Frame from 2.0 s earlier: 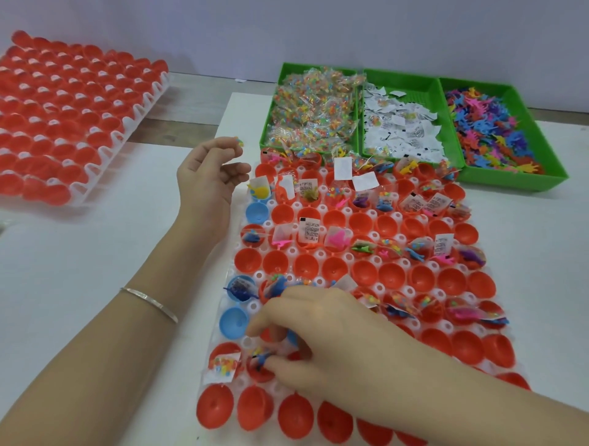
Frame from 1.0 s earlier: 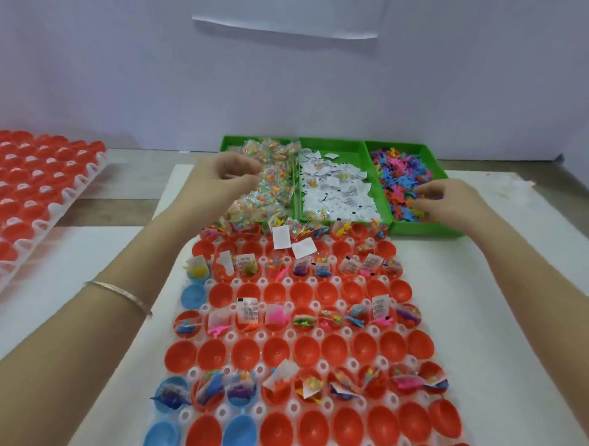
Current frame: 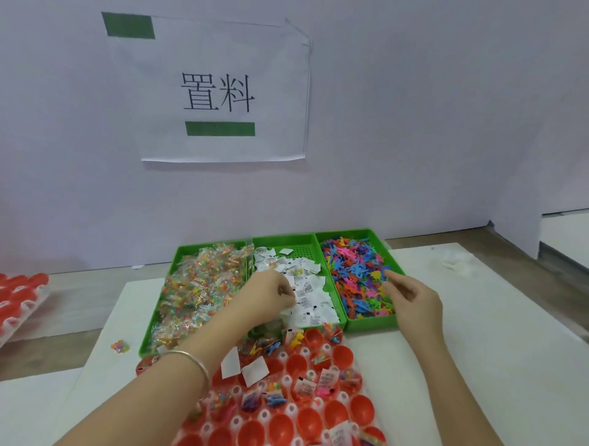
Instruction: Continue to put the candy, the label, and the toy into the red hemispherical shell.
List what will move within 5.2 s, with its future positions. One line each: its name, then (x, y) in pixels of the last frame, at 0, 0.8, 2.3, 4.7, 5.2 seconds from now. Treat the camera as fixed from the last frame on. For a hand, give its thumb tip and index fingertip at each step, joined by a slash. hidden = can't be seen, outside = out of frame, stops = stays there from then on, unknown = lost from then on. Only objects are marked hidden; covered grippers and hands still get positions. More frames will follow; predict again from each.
small green plastic toy: hidden (335, 288) (362, 264) hidden hidden
white paper label: hidden (306, 284) (360, 254) hidden outside
left hand: (293, 296)/(293, 300) (307, 268)/(316, 278) (207, 287)/(206, 296) (31, 417)/(46, 391) (33, 416)/(45, 392)
right hand: (383, 283)/(383, 271) (342, 279)/(339, 277) (378, 253)/(363, 253) unknown

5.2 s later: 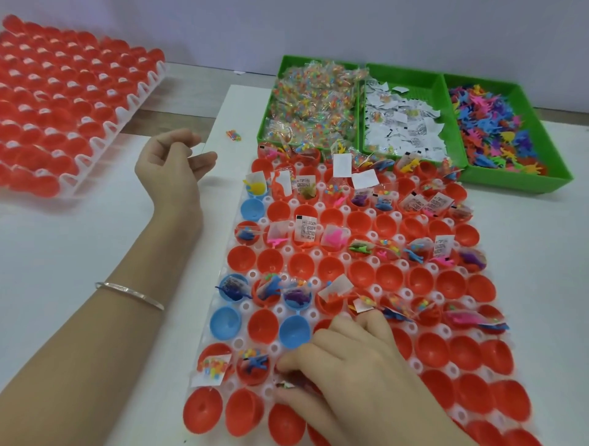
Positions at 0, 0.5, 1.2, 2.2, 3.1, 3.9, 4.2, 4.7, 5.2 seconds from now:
small light blue plastic toy: hidden hidden hidden (531, 130) (517, 105) (499, 105) (486, 101) (471, 107) (504, 114)
white paper label: hidden hidden hidden hidden hidden (446, 94) (458, 105) (463, 107) (502, 113)
left hand: (182, 158)/(192, 139) (183, 159)/(191, 139) (413, 82)/(431, 72) (391, 147)/(402, 147) (409, 104)/(397, 120) (444, 84)/(446, 94) (450, 108)/(454, 113) (459, 109)/(464, 117) (348, 97)/(351, 92)

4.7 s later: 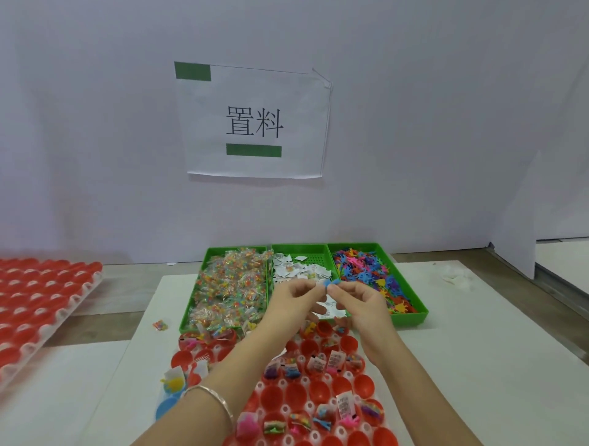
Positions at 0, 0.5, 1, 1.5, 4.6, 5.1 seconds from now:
small light blue plastic toy: (331, 283) (354, 284) (366, 286) (327, 281) hidden hidden
white paper label: (327, 284) (352, 283) (365, 286) (327, 283) hidden hidden
clear packet of colorful candy: hidden hidden (228, 291) (215, 277) hidden hidden
left hand: (324, 286)/(329, 291) (253, 282)/(257, 275) (227, 290)/(221, 297) (211, 281)/(208, 289) (145, 360)/(157, 346) (235, 295)/(242, 285)
right hand: (326, 285)/(328, 284) (359, 284)/(359, 281) (371, 289)/(371, 286) (332, 279)/(331, 276) unknown

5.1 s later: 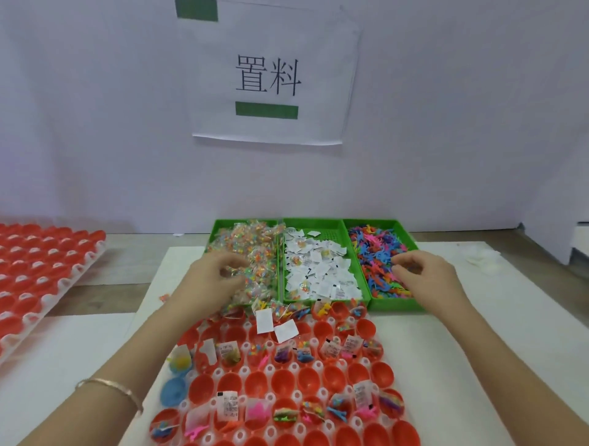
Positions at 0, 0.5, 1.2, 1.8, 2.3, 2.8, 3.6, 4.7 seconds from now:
small blue plastic toy: hidden hidden (349, 247) (322, 274) (371, 263) (371, 261) (344, 268) (373, 253)
clear packet of colorful candy: hidden hidden (281, 256) (320, 269) (369, 270) (370, 267) (344, 274) (374, 247)
left hand: (244, 272)/(251, 262) (254, 281)/(257, 289) (279, 253)/(279, 251) (318, 264)/(328, 257) (306, 291)/(296, 281) (300, 267)/(296, 270) (319, 257)/(327, 253) (321, 281)/(320, 275)
right hand: (392, 270)/(388, 264) (383, 278)/(385, 281) (357, 246)/(351, 246) (320, 268)/(324, 259) (376, 264)/(371, 260) (377, 256)/(371, 258) (347, 261)/(342, 263) (382, 250)/(376, 251)

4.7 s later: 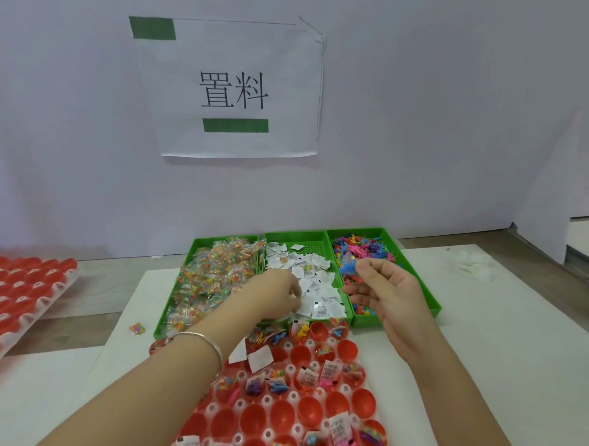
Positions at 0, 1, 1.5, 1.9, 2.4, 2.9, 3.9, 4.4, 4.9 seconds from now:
small blue plastic toy: (348, 268) (317, 292) (315, 304) (307, 310) (300, 302) (299, 308) (283, 399) hidden hidden
clear packet of colorful candy: (349, 261) (323, 287) (320, 295) (311, 303) (303, 298) (299, 304) (281, 394) hidden hidden
white paper label: hidden (306, 282) (304, 287) (306, 296) (300, 291) (297, 301) (278, 396) hidden hidden
left hand: (301, 299)/(301, 292) (311, 286)/(315, 277) (303, 285)/(306, 279) (308, 293)/(313, 289) (301, 291)/(300, 296) (296, 308)/(293, 303) (81, 324)/(77, 313) unknown
right hand: (358, 265)/(351, 266) (326, 286)/(321, 284) (317, 301)/(318, 300) (309, 304)/(311, 302) (303, 297)/(304, 299) (302, 303)/(302, 300) (279, 404)/(288, 386) unknown

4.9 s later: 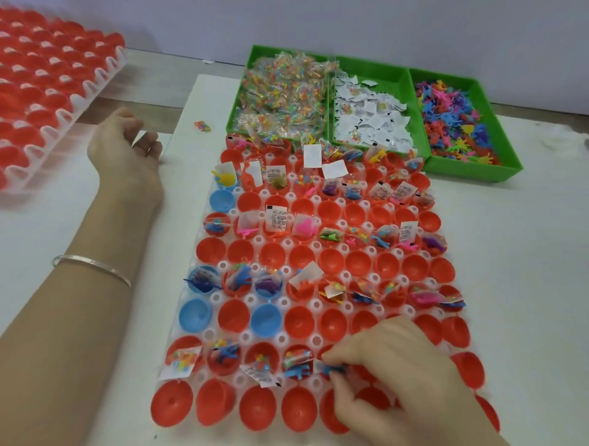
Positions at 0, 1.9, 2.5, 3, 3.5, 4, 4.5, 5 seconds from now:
small red plastic toy: hidden hidden (491, 131) (480, 99) (449, 93) (448, 110) (438, 99) (462, 80)
white paper label: hidden hidden hidden (407, 90) (434, 93) (444, 106) (436, 100) (459, 81)

